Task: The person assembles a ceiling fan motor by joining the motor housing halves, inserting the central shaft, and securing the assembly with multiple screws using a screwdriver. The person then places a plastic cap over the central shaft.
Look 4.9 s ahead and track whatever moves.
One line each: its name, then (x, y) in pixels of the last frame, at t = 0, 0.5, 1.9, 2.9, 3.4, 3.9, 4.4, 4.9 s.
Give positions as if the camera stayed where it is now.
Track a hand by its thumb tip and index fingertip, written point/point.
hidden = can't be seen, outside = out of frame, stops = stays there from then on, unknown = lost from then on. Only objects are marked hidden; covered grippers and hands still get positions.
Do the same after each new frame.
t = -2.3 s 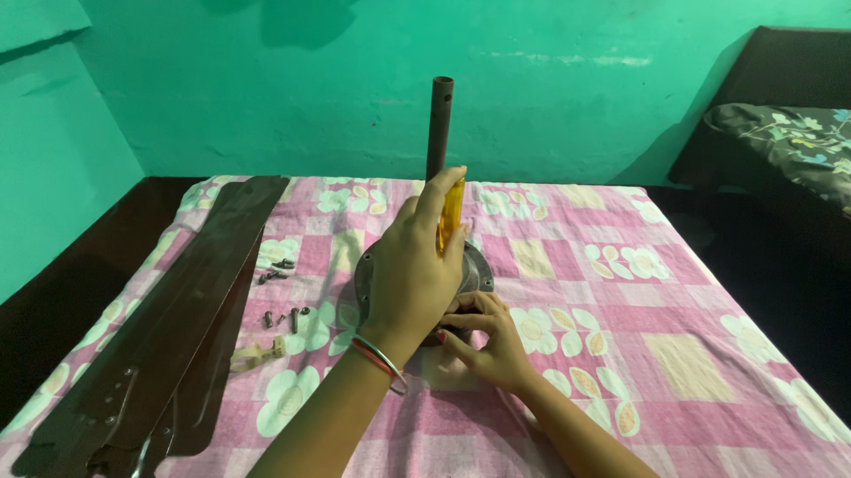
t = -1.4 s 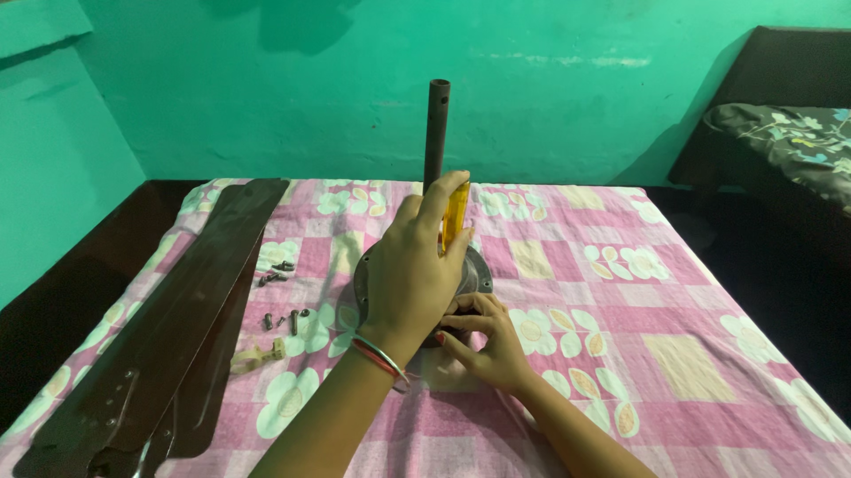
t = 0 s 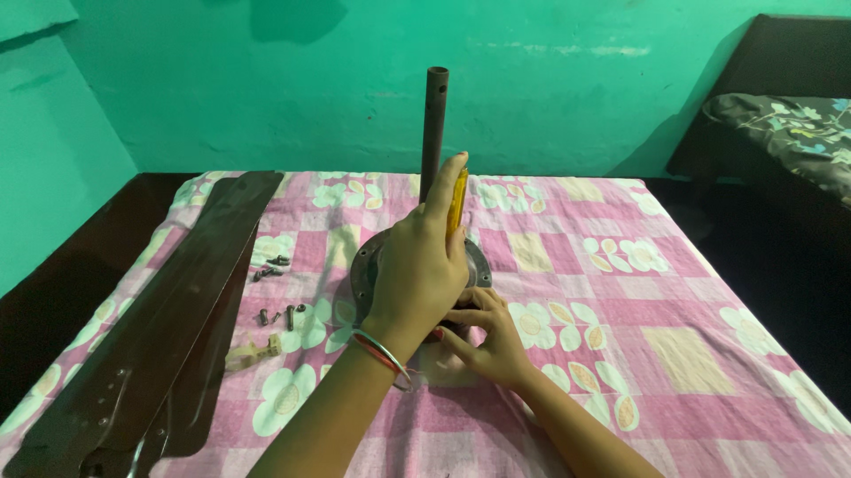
yellow-handled screwdriver: (453, 220) (448, 228) (442, 232) (423, 382) (409, 382) stops
left hand: (465, 225)/(457, 154) (466, 233)/(457, 162) (465, 238)/(459, 158) (419, 395)/(420, 379) (360, 326)/(372, 307) (395, 343)/(401, 328) (359, 325)/(368, 307) (389, 346)/(400, 332)
right hand: (442, 337)/(437, 317) (442, 344)/(436, 320) (440, 343)/(437, 320) (445, 332)/(436, 317) (412, 352)/(402, 321) (446, 347)/(437, 320) (439, 352)/(424, 330) (468, 334)/(466, 314)

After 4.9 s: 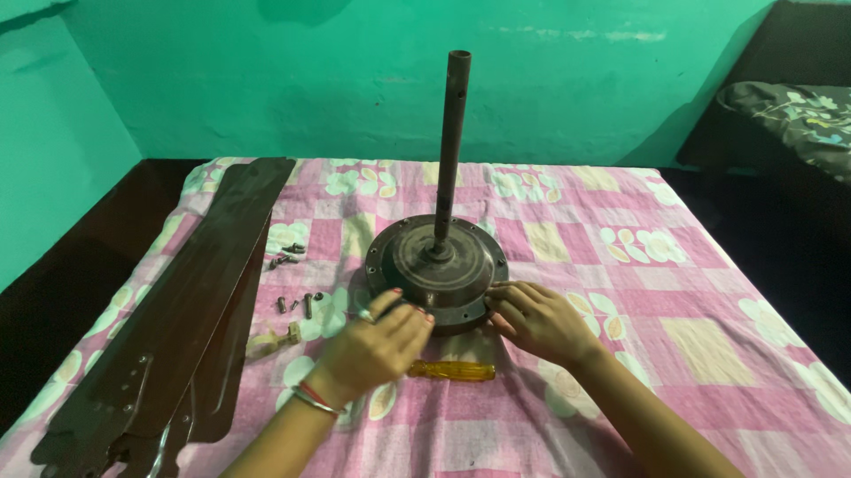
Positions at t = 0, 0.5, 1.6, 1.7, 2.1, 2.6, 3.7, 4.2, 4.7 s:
small metal screw: (281, 304) (281, 304) (281, 304) (281, 304) (281, 304) (281, 304) (280, 262) (363, 275) (464, 285)
left hand: (413, 333)/(424, 319) (382, 322)/(392, 303) (391, 324)/(394, 303) (397, 332)/(389, 304) (207, 238)/(227, 250) (240, 271)/(238, 272) (262, 254)/(260, 250) (345, 284)/(345, 271) (440, 379)/(430, 362)
right hand: (491, 322)/(489, 302) (475, 333)/(468, 310) (464, 337)/(465, 313) (442, 333)/(444, 311) (325, 296)/(321, 284) (285, 262)/(278, 261) (280, 269)/(267, 254) (364, 284)/(357, 259) (468, 292)/(466, 282)

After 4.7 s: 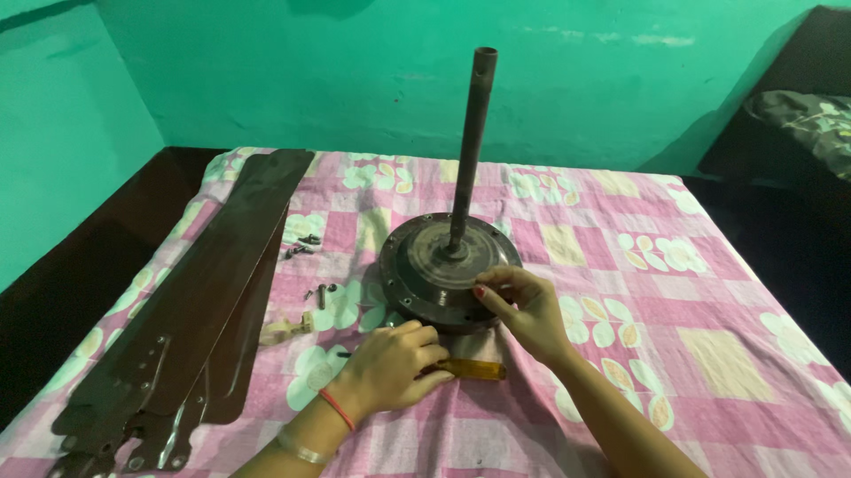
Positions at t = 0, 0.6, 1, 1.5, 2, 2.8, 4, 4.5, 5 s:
yellow-handled screwdriver: (444, 366) (396, 304) (383, 242) (427, 228) (443, 238) (451, 234) (462, 230) stops
small metal screw: (476, 285) (462, 306) (461, 310) (458, 312) (462, 313) (460, 312) hidden hidden hidden
left hand: (450, 378)/(441, 360) (414, 311)/(407, 297) (413, 251)/(400, 229) (455, 235)/(437, 213) (475, 242)/(462, 220) (476, 244)/(453, 180) (516, 228)/(505, 157) (513, 228)/(506, 151) (515, 225)/(516, 149)
right hand: (481, 292)/(478, 282) (477, 313)/(473, 300) (472, 319)/(470, 303) stops

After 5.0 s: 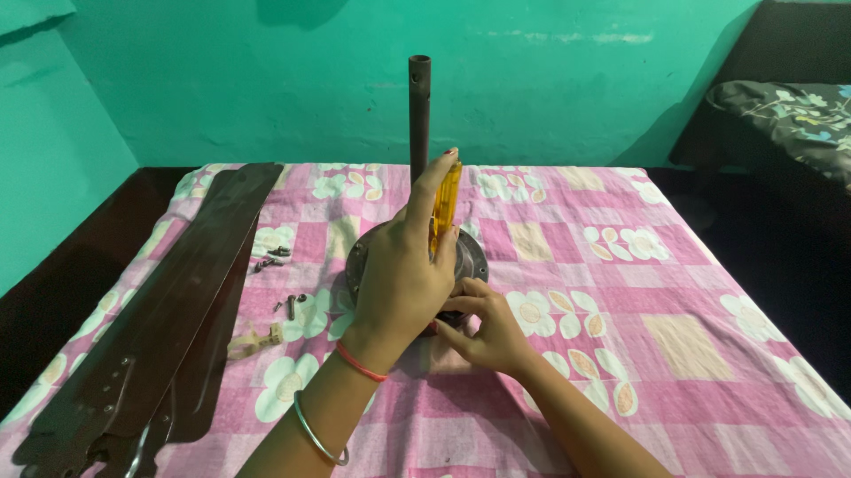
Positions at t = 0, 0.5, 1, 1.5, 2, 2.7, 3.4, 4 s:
left hand: (460, 225)/(448, 150) (456, 227)/(429, 158) (457, 225)/(444, 147) (457, 235)/(438, 163) (454, 222)/(436, 154) stops

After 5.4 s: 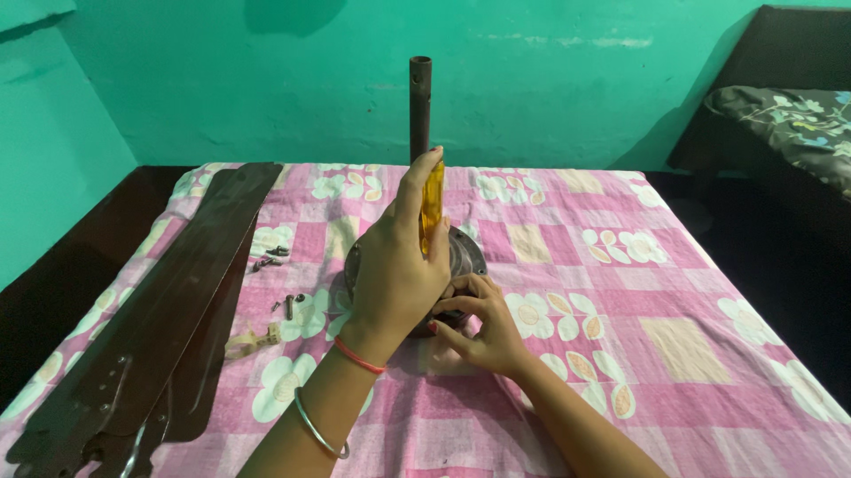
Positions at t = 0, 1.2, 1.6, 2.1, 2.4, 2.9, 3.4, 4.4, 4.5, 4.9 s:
yellow-handled screwdriver: (429, 228) (437, 222) (437, 221) (432, 229) (428, 225) (430, 224) (426, 221) (432, 320) (419, 358) (382, 373)
left hand: (449, 215)/(434, 148) (456, 224)/(442, 164) (453, 215)/(438, 150) (458, 220)/(432, 156) (451, 212)/(426, 148) (452, 218)/(432, 148) (449, 222)/(430, 150) (429, 341)/(429, 307) (412, 378)/(421, 346) (342, 281)/(333, 283)
right hand: (438, 330)/(436, 313) (438, 331)/(429, 310) (438, 331)/(428, 310) (437, 331)/(428, 311) (438, 330)/(429, 311) (436, 336)/(427, 311) (434, 340)/(433, 312) (468, 294)/(460, 282) (480, 285)/(476, 268) (479, 273)/(470, 273)

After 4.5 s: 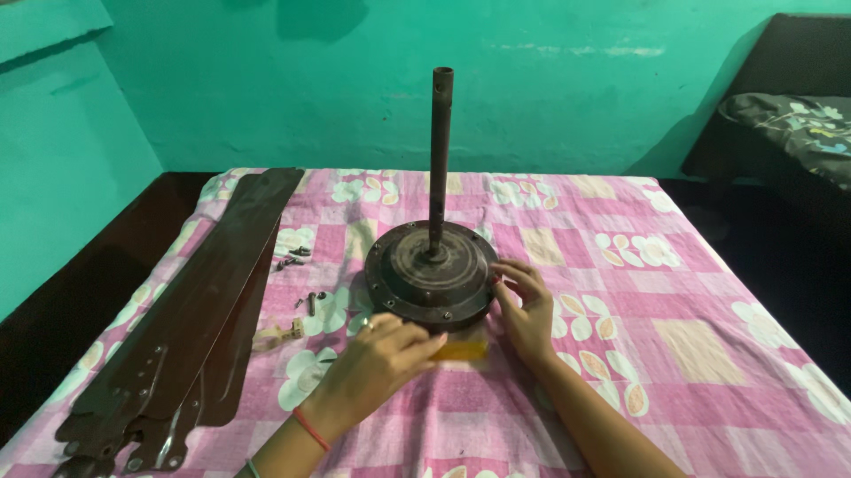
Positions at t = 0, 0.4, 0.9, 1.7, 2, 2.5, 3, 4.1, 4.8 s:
yellow-handled screwdriver: (439, 351) (402, 365) stops
left hand: (433, 369)/(441, 339) (364, 278)/(355, 280) (364, 260)/(363, 291) (368, 274)/(378, 286) (371, 272)/(377, 273) (371, 265)/(382, 272) (375, 279)/(385, 291) (364, 282)/(376, 294) (384, 256)/(356, 234)
right hand: (496, 284)/(492, 268) (495, 272)/(485, 273) (494, 259)/(480, 271) (491, 260)/(475, 272) (481, 288)/(469, 291) (486, 269)/(472, 273) (488, 264)/(474, 265) (483, 267)/(466, 271) (481, 270)/(466, 276)

